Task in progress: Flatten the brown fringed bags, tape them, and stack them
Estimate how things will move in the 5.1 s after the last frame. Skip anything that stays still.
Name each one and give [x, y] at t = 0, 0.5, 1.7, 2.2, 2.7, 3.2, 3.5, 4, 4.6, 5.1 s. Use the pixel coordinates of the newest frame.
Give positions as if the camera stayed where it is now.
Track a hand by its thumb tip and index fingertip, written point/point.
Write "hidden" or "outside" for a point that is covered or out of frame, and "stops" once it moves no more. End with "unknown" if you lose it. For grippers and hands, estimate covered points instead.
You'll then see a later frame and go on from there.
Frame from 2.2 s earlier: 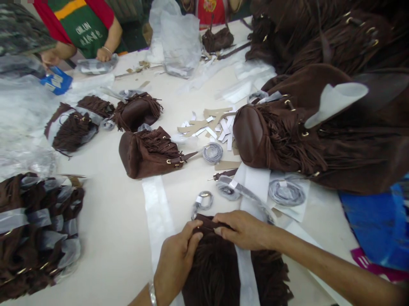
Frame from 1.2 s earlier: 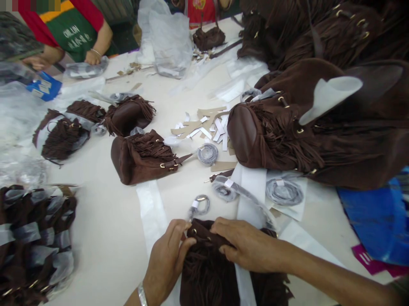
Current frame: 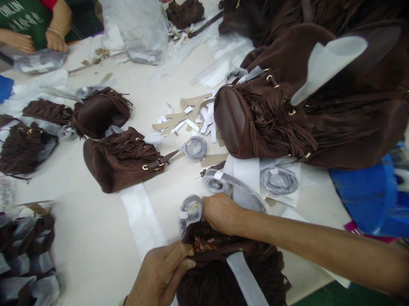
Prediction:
brown fringed bag: [227, 274] [225, 270] [218, 267] [216, 270] [222, 287] [225, 275] [225, 290] [224, 288] [227, 285] [233, 290]
left hand: [190, 262]/[193, 264] [190, 249]/[194, 253] [187, 242]/[194, 237] [193, 236]/[190, 234] [195, 237]/[193, 233] [193, 227]/[189, 226] [187, 240]/[197, 237] [196, 255]/[202, 253] [210, 259]/[218, 252] [217, 260]/[225, 256]
right hand: [207, 217]/[207, 215] [192, 229]/[186, 228] [202, 215]/[197, 210] [219, 223]/[213, 213] [253, 256]/[257, 249] [248, 243]/[256, 231] [243, 242]/[232, 231] [212, 250]/[205, 250] [214, 242]/[210, 239] [203, 236]/[199, 223]

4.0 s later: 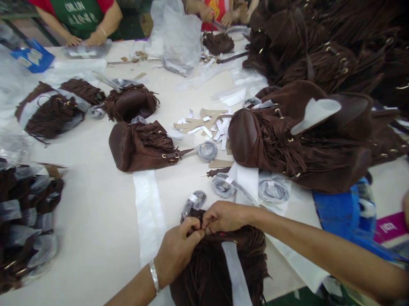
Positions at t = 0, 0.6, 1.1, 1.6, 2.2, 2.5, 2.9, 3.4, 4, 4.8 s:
brown fringed bag: [217, 265] [220, 263] [225, 267] [222, 258] [220, 255] [218, 256] [218, 254] [217, 253] [222, 258] [219, 260]
left hand: [196, 236]/[201, 236] [208, 241]/[215, 238] [214, 242]/[221, 240] [208, 250]/[213, 244] [198, 240]/[203, 230] [190, 234]/[193, 225] [189, 229]/[193, 231] [181, 224]/[190, 215] [185, 234]/[192, 234] [187, 230]/[188, 231]
right hand: [211, 234]/[204, 234] [213, 229]/[209, 227] [204, 223]/[202, 212] [205, 225]/[201, 220] [212, 224]/[207, 220] [221, 246]/[206, 220] [220, 234]/[218, 229] [223, 237]/[220, 233] [198, 219]/[191, 218] [193, 224]/[192, 222]

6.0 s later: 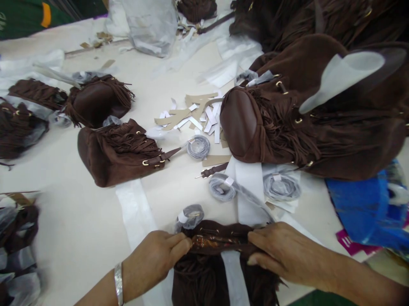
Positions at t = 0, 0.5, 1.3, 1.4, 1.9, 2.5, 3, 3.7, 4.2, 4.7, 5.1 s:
brown fringed bag: [224, 270] [223, 271] [221, 272] [222, 272] [220, 272] [223, 287] [222, 229] [225, 286] outside outside outside
left hand: [177, 246]/[188, 251] [183, 244]/[190, 247] [164, 244]/[180, 247] [163, 244]/[179, 247] [191, 239]/[187, 238] [185, 259]/[187, 239] unknown
right hand: [252, 259]/[259, 257] [213, 233]/[214, 231] [219, 235]/[216, 234] [218, 233]/[215, 233] [246, 240]/[245, 236] [251, 250]/[248, 234] unknown

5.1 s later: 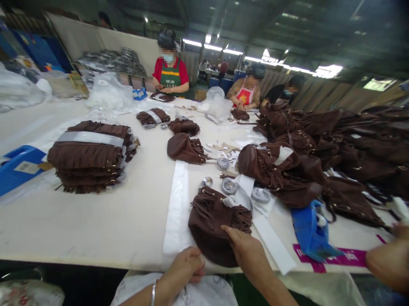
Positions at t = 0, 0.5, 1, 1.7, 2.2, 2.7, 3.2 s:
brown fringed bag: [219, 225] [220, 218] [229, 199] [171, 167] [157, 186] [170, 194] [172, 193]
left hand: [206, 257]/[202, 259] [217, 236]/[222, 240] [196, 219]/[201, 210] [185, 232]/[186, 210] [184, 233]/[186, 210] [187, 231]/[186, 218] [174, 222]/[180, 221]
right hand: [235, 241]/[221, 228] [229, 253]/[222, 229] [253, 206]/[243, 195] [195, 173]/[184, 163] [179, 196]/[170, 190] [181, 213]/[175, 204] [180, 222]/[175, 205]

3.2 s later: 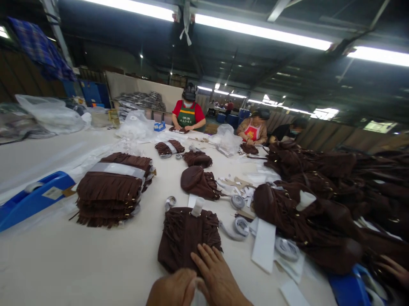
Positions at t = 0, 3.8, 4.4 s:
stack of banded brown fringed bags: [115, 189] [142, 171] [148, 170]
left hand: [192, 280]/[198, 279] [122, 168]/[123, 167] [128, 169]/[131, 166]
right hand: [197, 281]/[192, 254] [146, 200]/[147, 200] [151, 191]/[140, 186]

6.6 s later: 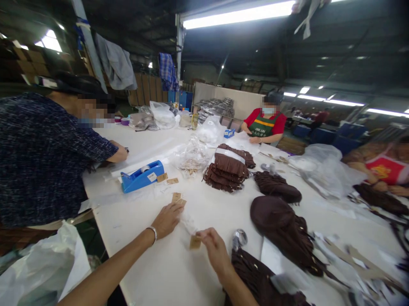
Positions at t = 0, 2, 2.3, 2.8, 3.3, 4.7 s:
brown paper hang tag: [195, 242] [199, 219] [208, 242] [214, 236] [221, 229] [222, 280]
brown paper hang tag: [177, 198] [202, 195] [184, 191] hidden hidden hidden
left hand: [177, 218]/[186, 210] [199, 180]/[200, 185] [189, 183]/[189, 188] [194, 198]/[194, 201] [186, 207]/[185, 213] [205, 228]/[204, 231]
right hand: [204, 233]/[201, 238] [198, 199]/[195, 200] [203, 213]/[204, 213] [216, 209]/[217, 216] [220, 208]/[219, 215] [219, 255]/[216, 245]

